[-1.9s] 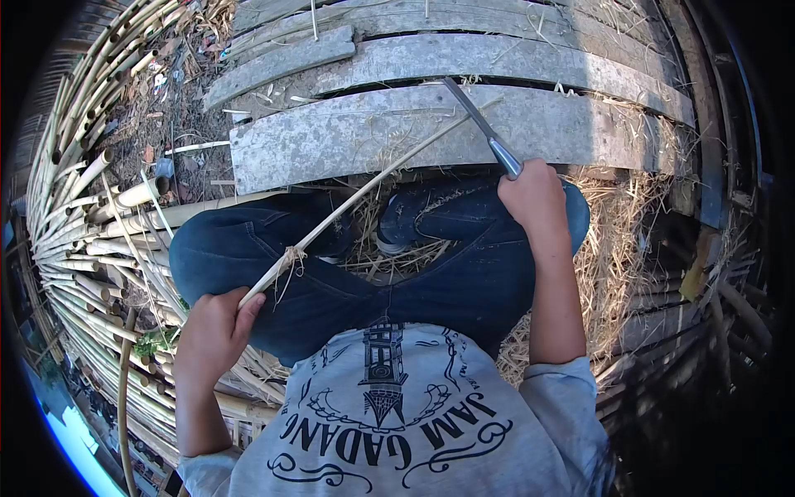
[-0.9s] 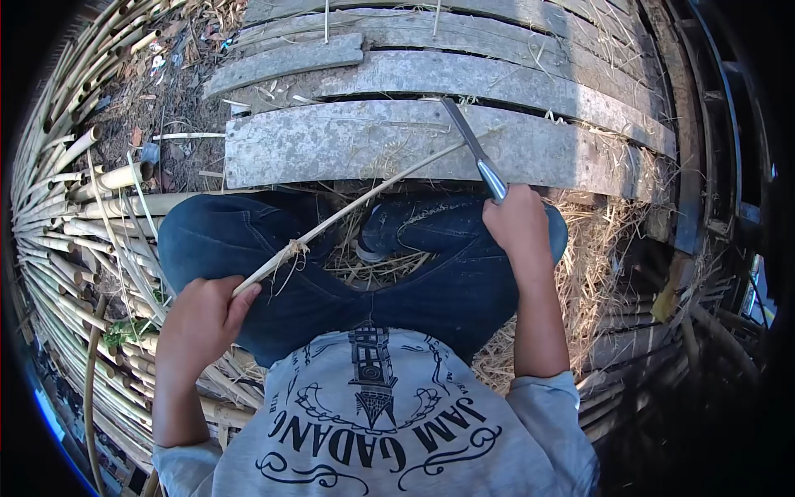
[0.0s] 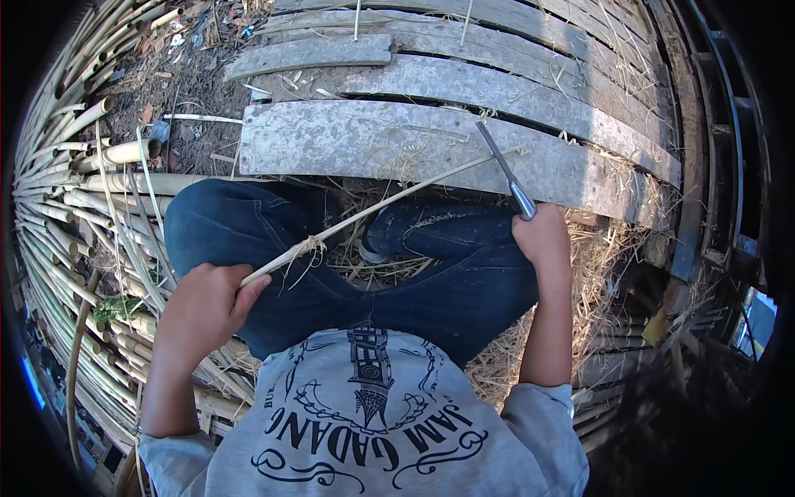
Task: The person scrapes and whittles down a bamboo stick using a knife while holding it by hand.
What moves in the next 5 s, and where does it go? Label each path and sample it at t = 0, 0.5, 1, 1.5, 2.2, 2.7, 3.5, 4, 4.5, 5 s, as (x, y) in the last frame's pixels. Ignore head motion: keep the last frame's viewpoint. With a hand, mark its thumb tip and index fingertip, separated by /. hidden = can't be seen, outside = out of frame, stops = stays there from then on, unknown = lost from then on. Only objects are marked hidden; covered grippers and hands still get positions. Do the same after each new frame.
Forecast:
long thin bamboo stick: (356, 217) (359, 214) (360, 214) (355, 210) (353, 211) (355, 212) (346, 231) (347, 229) (342, 216) (342, 216)
steel knife with metal handle: (512, 181) (515, 176) (536, 180) (506, 178) (529, 167) (510, 170) (376, 233) (469, 189) (459, 188) (486, 179)
left hand: (262, 281)/(244, 294) (267, 276)/(235, 302) (267, 276)/(234, 301) (265, 274)/(232, 302) (267, 274)/(230, 303) (267, 276)/(234, 302) (266, 303)/(235, 314) (267, 297)/(239, 307) (270, 281)/(243, 303) (267, 281)/(243, 301)
right hand: (521, 218)/(530, 223) (518, 216)/(526, 223) (534, 218)/(544, 225) (514, 220)/(526, 223) (526, 205)/(536, 218) (504, 215)/(514, 216) (380, 263)/(392, 271) (466, 205)/(475, 237) (456, 216)/(449, 231) (487, 195)/(468, 220)

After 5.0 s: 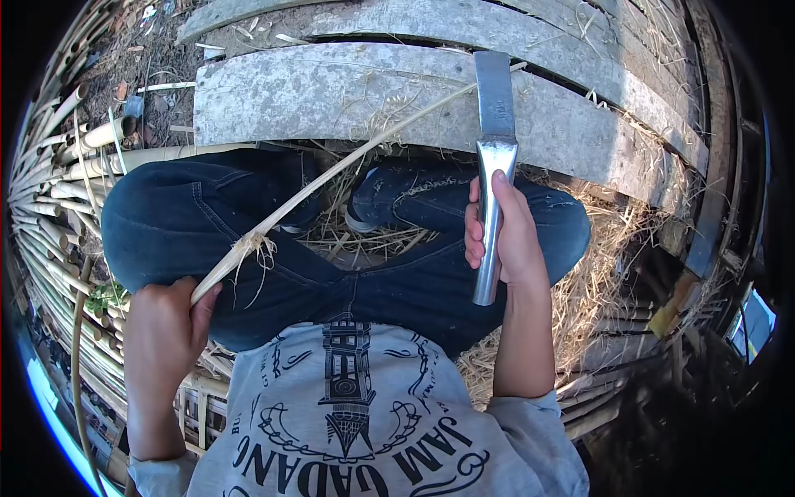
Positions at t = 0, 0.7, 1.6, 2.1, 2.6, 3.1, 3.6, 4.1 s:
long thin bamboo stick: (303, 194) (298, 194) (291, 193) (286, 196) (279, 199) (283, 199) (301, 202) (304, 195)
steel knife with metal handle: (497, 143) (490, 131) (462, 136) (489, 121) (484, 126) (470, 117) (496, 115) (497, 124)
left hand: (213, 286)/(190, 311) (211, 285)/(190, 309) (210, 283)/(189, 310) (209, 286)/(187, 309) (213, 285)/(197, 307) (216, 279)/(198, 304) (222, 292)/(203, 296) (215, 294)/(200, 285)
right hand: (498, 165)/(471, 195) (493, 153)/(468, 189) (462, 160)/(440, 196) (491, 142)/(467, 169) (474, 153)/(462, 169) (461, 147)/(463, 175) (490, 143)/(490, 171) (487, 156)/(489, 182)

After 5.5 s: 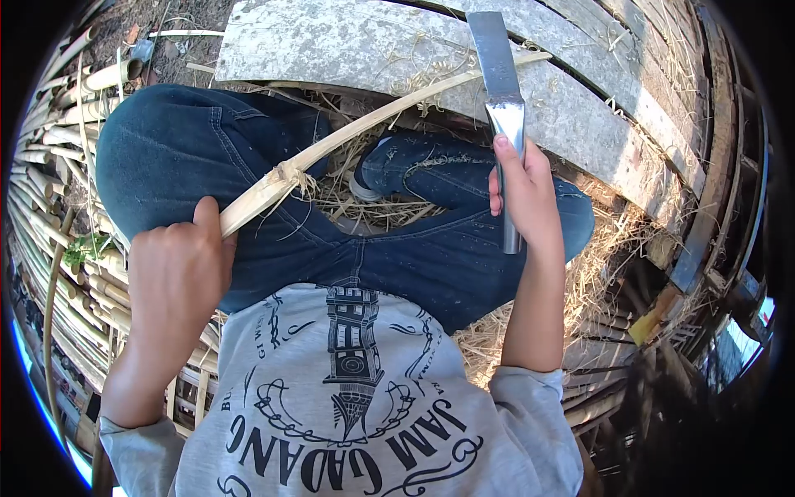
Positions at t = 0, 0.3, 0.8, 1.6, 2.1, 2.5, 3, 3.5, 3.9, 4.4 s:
long thin bamboo stick: (333, 142) (332, 140) (329, 142) (325, 144) (323, 143) (322, 143) (324, 141) (322, 149) (323, 140) (309, 145)
steel knife with metal handle: (506, 106) (503, 112) (468, 134) (489, 121) (412, 152) (451, 134) (464, 112) (362, 156) (417, 141) (365, 170)
left hand: (225, 229)/(204, 235) (226, 226)/(204, 234) (226, 227)/(202, 237) (228, 227)/(202, 238) (228, 226)/(202, 239) (232, 227)/(206, 239) (227, 225)/(201, 237) (229, 231)/(206, 241) (229, 217)/(204, 234) (237, 216)/(204, 244)
right hand: (496, 133)/(490, 152) (493, 139)/(486, 152) (454, 171)/(451, 180) (467, 155)/(462, 166) (390, 211)/(407, 198) (420, 184)/(434, 185) (439, 175)/(454, 173) (358, 230)/(377, 215) (403, 209)/(426, 174) (393, 200)/(404, 181)

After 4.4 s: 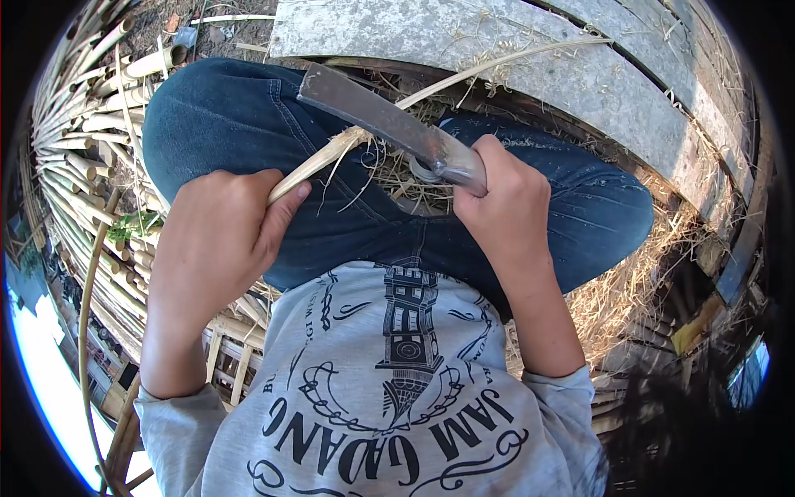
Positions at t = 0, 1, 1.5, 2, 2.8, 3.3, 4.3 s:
long thin bamboo stick: (379, 117) (383, 119) (381, 115) (389, 112) (403, 104) (406, 109) (396, 120)
steel knife with metal handle: (435, 147) (441, 133) (430, 131) (422, 115) (572, 88) (582, 102) (604, 114)
left hand: (300, 188)/(262, 217) (309, 194)/(260, 235) (307, 183)/(268, 224) stops
right hand: (462, 179)/(476, 160) (453, 168)/(467, 157) (439, 158)/(451, 162) (438, 158)/(446, 165) (544, 128)/(548, 158) (549, 126)/(556, 154) (593, 125)/(596, 156)

